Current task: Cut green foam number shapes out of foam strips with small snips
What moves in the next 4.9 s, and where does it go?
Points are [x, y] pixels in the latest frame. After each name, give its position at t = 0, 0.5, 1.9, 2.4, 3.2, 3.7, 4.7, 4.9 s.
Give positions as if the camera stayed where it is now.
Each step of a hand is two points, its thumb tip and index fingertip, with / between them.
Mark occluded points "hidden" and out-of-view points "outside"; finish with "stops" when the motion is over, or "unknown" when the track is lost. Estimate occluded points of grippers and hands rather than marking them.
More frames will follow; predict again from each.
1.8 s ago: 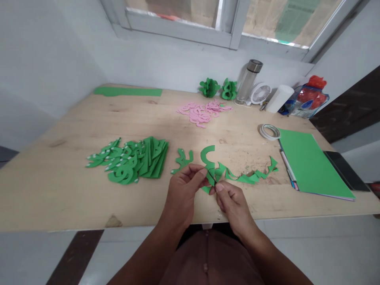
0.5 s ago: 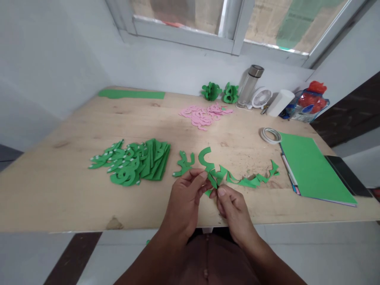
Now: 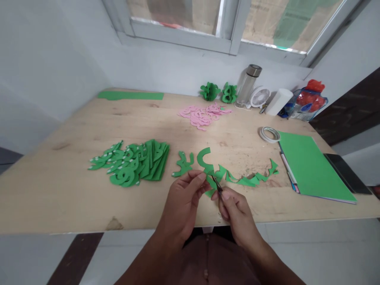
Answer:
small snips with blue handles: [218, 187] [233, 175] [238, 174] [229, 179] [216, 183] stops
green foam number 3 cutout: [206, 165] [208, 169] [216, 176] [212, 174] [207, 170] [205, 172] stops
right hand: [223, 190]/[212, 204] [224, 180]/[219, 181] [228, 176]/[232, 185] [220, 180]/[222, 191] [220, 184]/[211, 199] [219, 183]/[210, 200] stops

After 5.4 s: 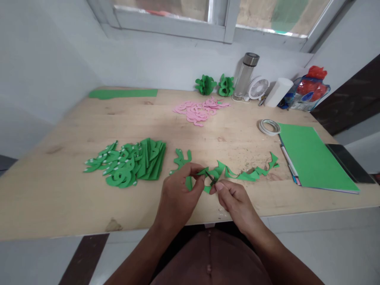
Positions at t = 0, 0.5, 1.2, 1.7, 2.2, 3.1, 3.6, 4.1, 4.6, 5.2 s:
small snips with blue handles: [213, 180] [214, 181] [214, 183] [214, 184] [213, 183] [234, 177] [245, 174] [233, 178] [229, 181] [228, 169]
green foam number 3 cutout: [203, 172] [203, 171] [203, 171] [202, 168] [201, 167] [210, 174] [223, 170] [212, 174] [211, 174] [215, 187]
left hand: [201, 176]/[206, 175] [203, 177]/[206, 175] [205, 176]/[204, 177] [207, 176]/[203, 177] [207, 176]/[201, 177] [209, 178]/[204, 176] [214, 173]/[214, 170] [215, 167]/[213, 175] [215, 178]/[211, 181] [218, 185]/[215, 189]

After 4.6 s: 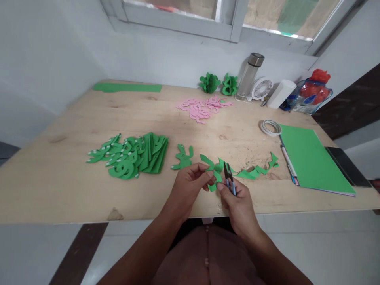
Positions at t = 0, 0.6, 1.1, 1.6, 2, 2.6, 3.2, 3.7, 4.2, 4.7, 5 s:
small snips with blue handles: [229, 177] [229, 166] [227, 165] [224, 166] [220, 170] [216, 177] [215, 176] [215, 176] [219, 179] [223, 176] [235, 177]
green foam number 3 cutout: [213, 169] [215, 182] [211, 183] [209, 182] [205, 181] [205, 184] [204, 185] [202, 185] [168, 189] [170, 182] [172, 178]
left hand: [216, 173]/[212, 176] [219, 180]/[215, 184] [213, 177]/[211, 183] [211, 172]/[209, 172] [208, 168]/[206, 172] [210, 172]/[207, 177] [211, 172]/[207, 178] [208, 174]/[204, 179] [173, 173]/[170, 176] [174, 161]/[177, 161] [177, 178]/[179, 171]
right hand: [215, 183]/[219, 191] [217, 171]/[220, 176] [214, 172]/[218, 174] [212, 173]/[216, 178] [220, 169]/[212, 179] [219, 172]/[211, 191] [219, 172]/[210, 192] [219, 172]/[211, 190] [212, 180]/[211, 187] [226, 180]/[224, 176] [232, 179]/[232, 181]

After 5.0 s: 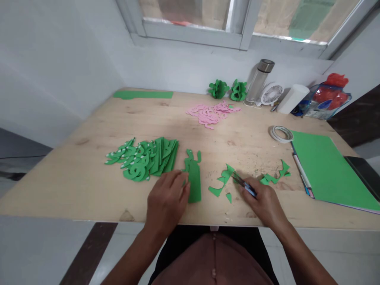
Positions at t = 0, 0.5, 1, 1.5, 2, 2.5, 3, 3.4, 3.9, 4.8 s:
small snips with blue handles: [244, 184] [235, 190] [235, 178] [235, 171] [224, 174] [223, 174] [221, 175] [222, 175] [223, 177] [218, 175]
green foam strip: [195, 184] [196, 180] [210, 187] [217, 187] [211, 190] [212, 190] [208, 191] stops
bundle of folded green foam strips: [158, 156] [158, 156] [158, 156] [158, 156] [158, 156] [158, 156] [158, 156] [161, 150] [160, 154] [149, 152]
pile of green foam numbers: [131, 158] [131, 158] [131, 158] [131, 158] [127, 155] [125, 151] [122, 153] stops
left hand: [186, 183]/[188, 176] [187, 196]/[193, 194] [204, 200]/[201, 198] [210, 198]/[209, 208] [150, 171]/[154, 168] [134, 168]/[141, 164] [155, 169]/[156, 162] [159, 159]/[157, 151] [145, 160]/[150, 152] [130, 162]/[136, 155]
right hand: [241, 186]/[240, 188] [230, 192]/[228, 198] [224, 181]/[226, 189] [223, 175]/[229, 184] [215, 177]/[224, 187] [216, 177]/[221, 187] [216, 177]/[215, 178] [217, 178]/[215, 179] [218, 180]/[215, 180] [210, 178]/[207, 181]

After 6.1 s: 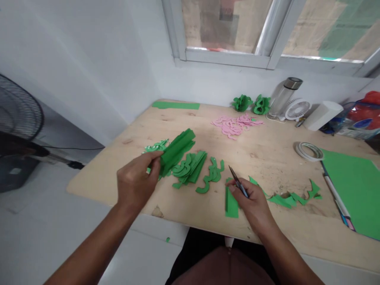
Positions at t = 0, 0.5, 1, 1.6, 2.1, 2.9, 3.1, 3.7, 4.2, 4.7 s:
small snips with blue handles: [239, 183] [262, 178] [265, 183] [263, 184] [266, 180] [267, 180] [268, 180] [270, 181] [267, 179] hidden
bundle of folded green foam strips: [177, 152] [241, 174] [254, 179] [253, 187] [256, 189] [253, 188] [254, 188] [258, 188] [256, 188] [265, 178]
green foam strip with notched edge: hidden hidden hidden [245, 166] [242, 174] [231, 165] [228, 150] [245, 162] stops
left hand: [156, 158]/[164, 154] [218, 180]/[223, 177] [240, 191]/[235, 176] [244, 173]/[242, 176] [241, 168]/[233, 173] [228, 160]/[228, 162] [224, 151]/[226, 153] [246, 172]/[248, 177] [255, 190]/[249, 194] [254, 192]/[257, 197]
right hand: [229, 186]/[226, 190] [248, 179]/[244, 174] [251, 183]/[252, 175] [252, 184]/[255, 195] [257, 181]/[261, 194] [258, 182]/[264, 194] [259, 182]/[265, 195] [261, 181]/[264, 195] [259, 181]/[257, 187] unknown

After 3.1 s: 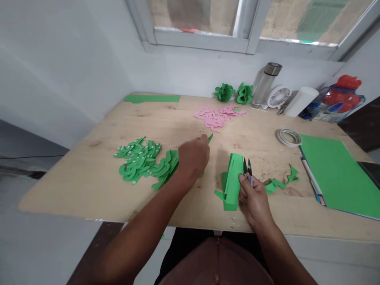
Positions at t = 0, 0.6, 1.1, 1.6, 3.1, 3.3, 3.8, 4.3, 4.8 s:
small snips with blue handles: [248, 171] [250, 172] [247, 171] hidden [253, 169] [256, 165] [262, 157] [263, 157] [266, 160]
bundle of folded green foam strips: [233, 182] [235, 182] [233, 182] [240, 171] [237, 177] [239, 181] [243, 182] [244, 183] [249, 180]
green foam strip with notched edge: [208, 144] [223, 156] stops
left hand: [204, 146]/[207, 147] [226, 166]/[229, 170] [234, 184]/[229, 188] [234, 185]/[237, 190] [236, 192]/[228, 182] [236, 197]/[230, 186] [237, 198]/[234, 188] [239, 197]/[235, 188] [246, 198]/[242, 186]
right hand: [239, 174]/[246, 186] [241, 174]/[246, 186] [239, 173]/[238, 180] unknown

